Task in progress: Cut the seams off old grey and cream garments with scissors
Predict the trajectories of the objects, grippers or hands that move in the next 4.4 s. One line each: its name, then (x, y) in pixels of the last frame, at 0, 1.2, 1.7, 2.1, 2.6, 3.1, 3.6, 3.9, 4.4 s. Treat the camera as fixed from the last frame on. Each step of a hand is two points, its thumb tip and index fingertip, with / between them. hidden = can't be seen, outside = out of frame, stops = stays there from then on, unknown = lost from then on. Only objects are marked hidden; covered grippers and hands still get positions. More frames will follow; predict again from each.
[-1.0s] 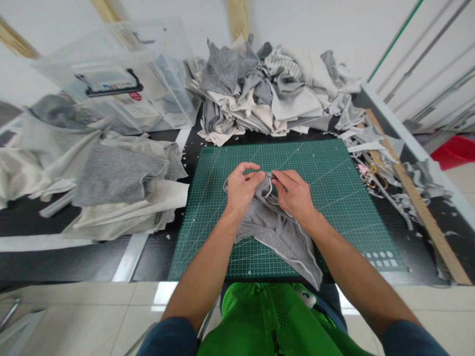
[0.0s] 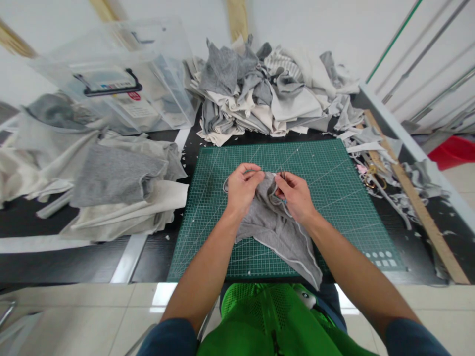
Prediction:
grey fabric piece with white seams: (275, 223) (277, 212) (279, 205) (273, 209) (279, 216) (276, 222) stops
small dark scissors: (283, 176) (301, 172) (290, 179) (282, 183) (303, 177) (280, 180) (285, 181) (288, 182) (295, 184)
left hand: (266, 174)/(260, 171) (259, 186)/(259, 182) (267, 196)/(266, 180) (270, 193)/(271, 189) (261, 193)/(266, 199) (263, 195)/(266, 194) (269, 199)/(273, 193) (274, 195)/(272, 188) (266, 200)/(263, 198)
right hand: (276, 176)/(274, 184) (293, 168)/(289, 165) (293, 187)/(288, 184) (285, 188)/(276, 183) (298, 186)/(293, 187) (273, 182)/(275, 183) (280, 178)/(277, 183) stops

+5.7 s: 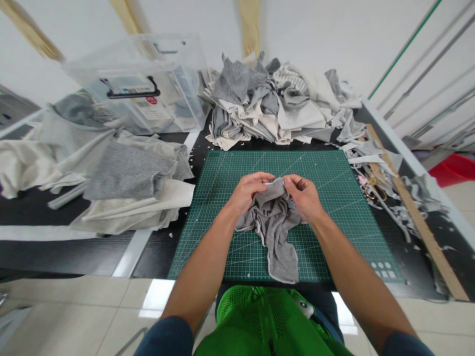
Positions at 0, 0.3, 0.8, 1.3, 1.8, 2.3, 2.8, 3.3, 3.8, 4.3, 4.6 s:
small dark scissors: hidden (291, 194) (312, 177) (298, 186) (317, 176) (312, 178) (311, 176) (295, 186) (297, 186) (288, 183) (285, 183)
left hand: (269, 189)/(274, 181) (275, 186)/(272, 184) (273, 192)/(272, 183) (276, 194)/(276, 178) (268, 192)/(269, 179) (267, 182)/(263, 169) (260, 182)/(261, 171) (270, 185)/(269, 176) (281, 192)/(278, 187) (272, 178)/(272, 179) (271, 177)/(270, 175)
right hand: (285, 180)/(281, 184) (291, 175)/(283, 180) (296, 174)/(296, 179) (284, 184)/(282, 175) (305, 171)/(304, 174) (302, 173)/(301, 176) (302, 171)/(301, 174) (280, 185)/(279, 178) (280, 184)/(280, 185) (281, 188)/(281, 171) (278, 187)/(281, 165)

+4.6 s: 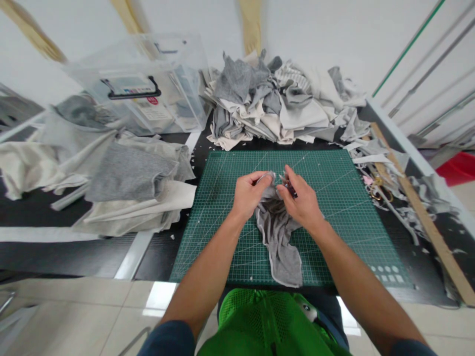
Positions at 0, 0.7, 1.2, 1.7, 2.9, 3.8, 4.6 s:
small dark scissors: (288, 184) (285, 183) (286, 183) (297, 186) (285, 184) stops
right hand: (281, 189)/(284, 166) (282, 188)/(280, 172) (282, 187)/(278, 176) (286, 183)/(287, 177) (283, 189)/(281, 170) (286, 188)/(280, 174) (287, 188)/(279, 175)

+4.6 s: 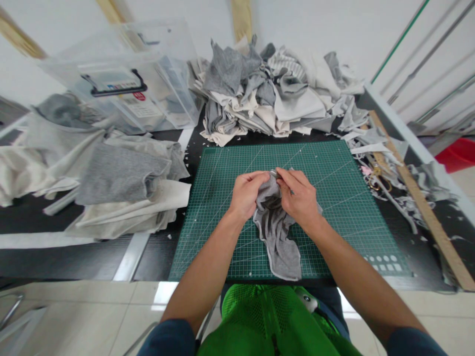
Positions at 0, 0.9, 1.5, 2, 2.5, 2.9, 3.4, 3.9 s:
grey fabric piece with white seams: (276, 223) (277, 224) (276, 224) (277, 224) (277, 224) (277, 225) (274, 214) (277, 197)
small dark scissors: (281, 178) (282, 180) (281, 178) (283, 177) (280, 178) (280, 178) (304, 177) (315, 167)
left hand: (272, 175)/(272, 177) (272, 176)/(273, 176) (272, 176)/(272, 176) (272, 175)/(275, 176) (271, 176)/(276, 175) (273, 176)/(277, 177) (244, 163)/(248, 170) (236, 161)/(230, 148)
right hand: (282, 182)/(274, 169) (281, 183)/(274, 171) (282, 182)/(273, 171) (285, 181)/(277, 169) (281, 183)/(275, 171) (282, 182)/(274, 174) (297, 177)/(294, 173) (310, 170)/(314, 152)

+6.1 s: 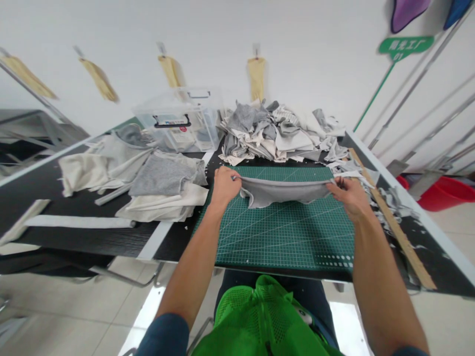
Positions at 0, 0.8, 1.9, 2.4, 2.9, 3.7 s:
grey fabric piece with white seams: (284, 192) (278, 206) (260, 196) (210, 198) (171, 176) (169, 173)
small dark scissors: (341, 184) (291, 186) (282, 178) (231, 186) (193, 168) (268, 169)
left hand: (237, 181)/(241, 181) (272, 183)/(269, 188) (245, 183)/(248, 182) (188, 184)/(206, 182) unknown
right hand: (326, 186)/(329, 188) (278, 184)/(285, 196) (272, 178)/(276, 186) (220, 188)/(219, 186) (190, 169)/(185, 166) (265, 171)/(265, 169)

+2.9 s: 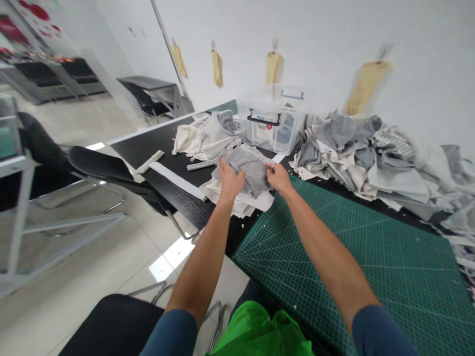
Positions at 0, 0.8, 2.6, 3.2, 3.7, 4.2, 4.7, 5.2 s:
small dark scissors: (271, 169) (350, 202) (410, 254) (411, 255) (423, 252) (431, 259) (439, 265) (381, 245)
off-white fabric piece: (398, 180) (398, 180) (379, 224) (351, 203) (351, 224) (357, 264) (351, 254) (355, 258)
right hand: (268, 170)/(264, 165) (345, 203)/(345, 199) (394, 243)/(395, 240) (430, 237)/(396, 229) (422, 242)/(406, 242) (432, 274)/(430, 272) (431, 275)/(435, 270) (378, 248)/(376, 243)

